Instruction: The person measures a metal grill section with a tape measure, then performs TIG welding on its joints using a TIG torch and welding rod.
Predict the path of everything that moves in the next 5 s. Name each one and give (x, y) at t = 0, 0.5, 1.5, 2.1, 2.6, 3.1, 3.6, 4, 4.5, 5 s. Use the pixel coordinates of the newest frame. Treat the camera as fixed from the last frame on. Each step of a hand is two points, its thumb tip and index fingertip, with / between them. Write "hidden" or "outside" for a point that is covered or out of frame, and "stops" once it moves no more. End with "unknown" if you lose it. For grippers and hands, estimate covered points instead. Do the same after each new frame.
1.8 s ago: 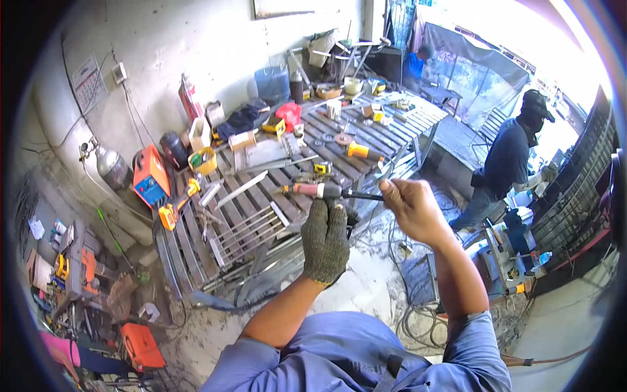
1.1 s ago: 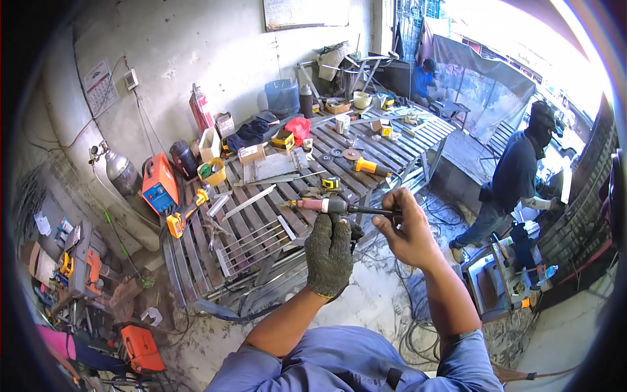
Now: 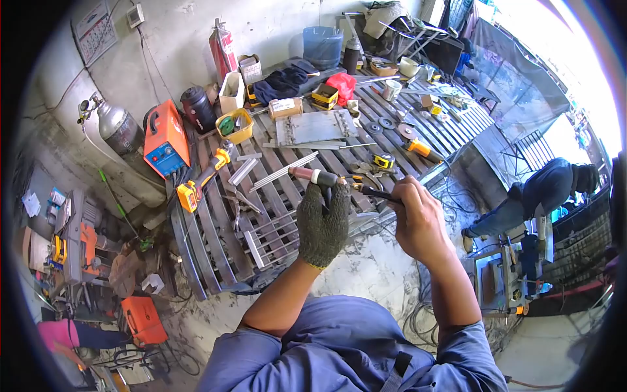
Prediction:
TIG torch with pink ceramic nozzle: (326, 181) (306, 149) (323, 139) (357, 151) (327, 155) (312, 154) (327, 157) (327, 157) (299, 154) (315, 153)
long black torch back cap: (380, 194) (362, 167) (400, 149) (392, 162) (403, 159) (408, 153) (391, 154) (386, 156) (390, 154) (385, 157)
left hand: (338, 184)/(338, 185) (321, 150)/(320, 155) (336, 140)/(335, 145) (374, 162)/(361, 147) (346, 156)/(331, 149) (329, 155)/(317, 152) (345, 161)/(325, 153) (341, 164)/(325, 154) (317, 154)/(304, 150) (331, 155)/(323, 152)
right hand: (394, 203)/(395, 195) (355, 172)/(357, 158) (404, 158)/(410, 148) (393, 171)/(399, 157) (400, 168)/(410, 153) (390, 167)/(396, 146) (375, 163)/(377, 158) (367, 162)/(369, 157) (387, 158)/(391, 147) (390, 166)/(391, 145)

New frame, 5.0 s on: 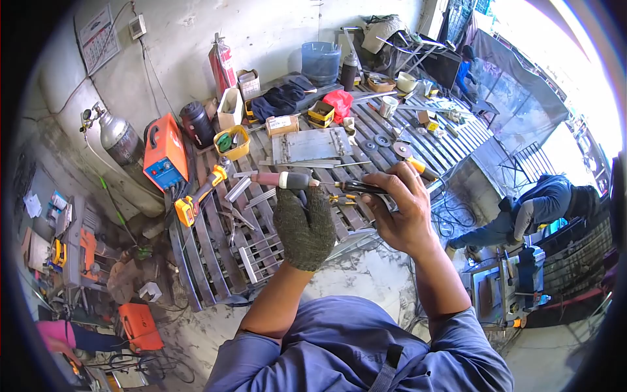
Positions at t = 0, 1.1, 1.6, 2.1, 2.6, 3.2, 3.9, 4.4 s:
TIG torch with pink ceramic nozzle: (298, 183) (327, 184) (331, 193) (322, 196) (324, 200) (326, 197) (358, 193) (370, 217)
long black torch back cap: (364, 188) (358, 190) (363, 197) (355, 203) (358, 205) (351, 200) (379, 194) (398, 207)
left hand: (313, 185)/(307, 181) (319, 193)/(316, 176) (293, 194)/(280, 178) (291, 195)/(268, 184) (291, 196)/(267, 185) (296, 194)/(272, 182) (335, 186)/(301, 168) (364, 245)/(357, 236)
right hand: (370, 197)/(370, 177) (356, 192)/(362, 186) (358, 199)/(364, 192) (351, 204)/(350, 195) (357, 205)/(354, 195) (347, 205)/(348, 195) (376, 191)/(379, 210) (395, 193)/(403, 215)

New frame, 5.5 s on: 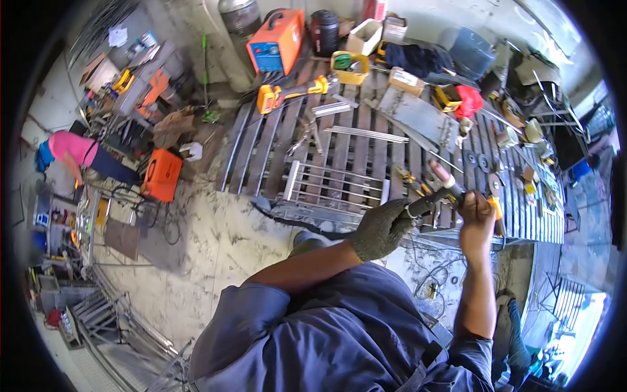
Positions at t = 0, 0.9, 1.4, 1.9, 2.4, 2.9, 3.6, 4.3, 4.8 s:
TIG torch with pink ceramic nozzle: (429, 202) (376, 153) (354, 163) (350, 148) (352, 149) (371, 140) (382, 144) (386, 157) (386, 156)
long black torch back cap: (463, 199) (400, 147) (368, 167) (365, 137) (373, 142) (392, 150) (401, 161) (403, 174) (398, 147)
left hand: (407, 221)/(409, 209) (363, 169)/(364, 166) (344, 166)/(353, 162) (343, 170)/(349, 164) (342, 166)/(349, 161) (357, 146)/(365, 108) (371, 155)/(379, 110) (376, 155)/(388, 118) (379, 168)/(380, 165)
right hand: (464, 194)/(459, 207) (404, 138)/(401, 157) (375, 160)/(365, 175) (366, 135)/(368, 137) (371, 135)/(373, 151) (391, 144)/(392, 157) (395, 158)/(404, 152) (398, 176)/(408, 174) (425, 166)/(426, 170)

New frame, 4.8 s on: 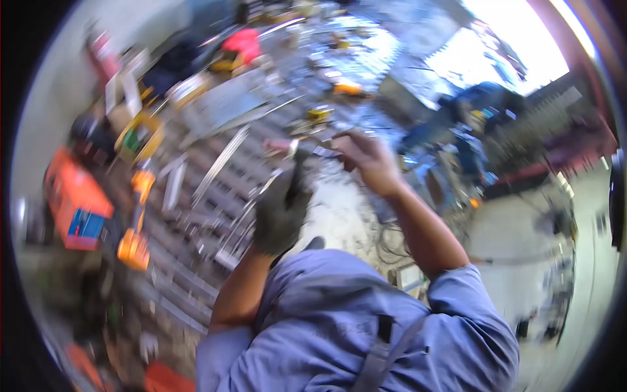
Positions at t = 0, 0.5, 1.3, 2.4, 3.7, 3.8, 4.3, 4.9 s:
TIG torch with pink ceramic nozzle: (298, 171) (265, 185) (341, 142) (384, 182) (272, 212) (270, 214) (239, 230) (241, 231)
long black torch back cap: (287, 152) (253, 142) (345, 104) (391, 142) (255, 185) (251, 188) (216, 211) (216, 214)
thin welding filler rod: (160, 277) (160, 277) (160, 277) (286, 346) (293, 298) (297, 313) (296, 340) (268, 338)
left hand: (308, 187)/(302, 182) (194, 241)/(191, 234) (192, 296)/(189, 294) (340, 388)/(338, 364) (267, 283)/(261, 277) (260, 290)/(253, 286) (256, 324)/(247, 317) (257, 333)/(247, 325)
right hand: (336, 143)/(331, 142) (284, 216)/(286, 211) (349, 171)/(351, 162) (397, 205)/(400, 169) (290, 219)/(277, 198) (287, 219)/(275, 201) (254, 234)/(248, 219) (255, 235)/(251, 223)

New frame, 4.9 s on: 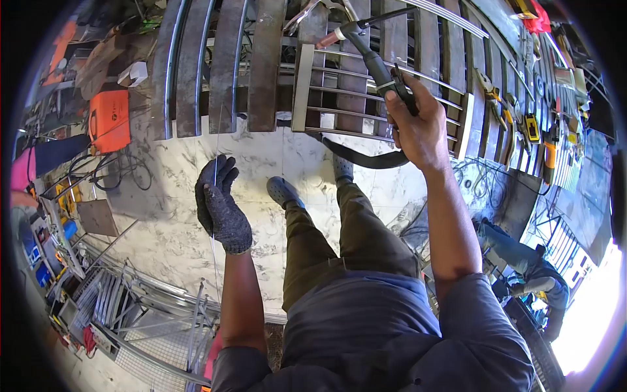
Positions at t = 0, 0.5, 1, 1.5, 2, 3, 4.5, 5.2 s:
TIG torch with pink ceramic nozzle: (377, 69) (381, 63) (371, 55) (395, 77) (385, 85) (376, 74) (386, 94) (374, 83)
long black torch back cap: (388, 16) (385, 6) outside (412, 34) (415, 40) (389, 21) (402, 50) (389, 34)
thin welding filler rod: (215, 196) (213, 197) (212, 218) (238, 188) (315, 211) (304, 216) (326, 205) (325, 194)
left hand: (207, 187)/(211, 160) (205, 185)/(213, 160) (206, 190)/(214, 164) (228, 198)/(234, 167) (315, 142)/(318, 122) (303, 142)/(310, 122) (316, 143)/(319, 120) (315, 137)/(321, 117)
right hand: (388, 95)/(397, 82) (390, 89)/(409, 62) (382, 88)/(399, 69) (409, 104)/(414, 75) (388, 119)/(409, 88) (385, 102)/(398, 70) (388, 130)/(415, 96) (379, 116)/(399, 79)

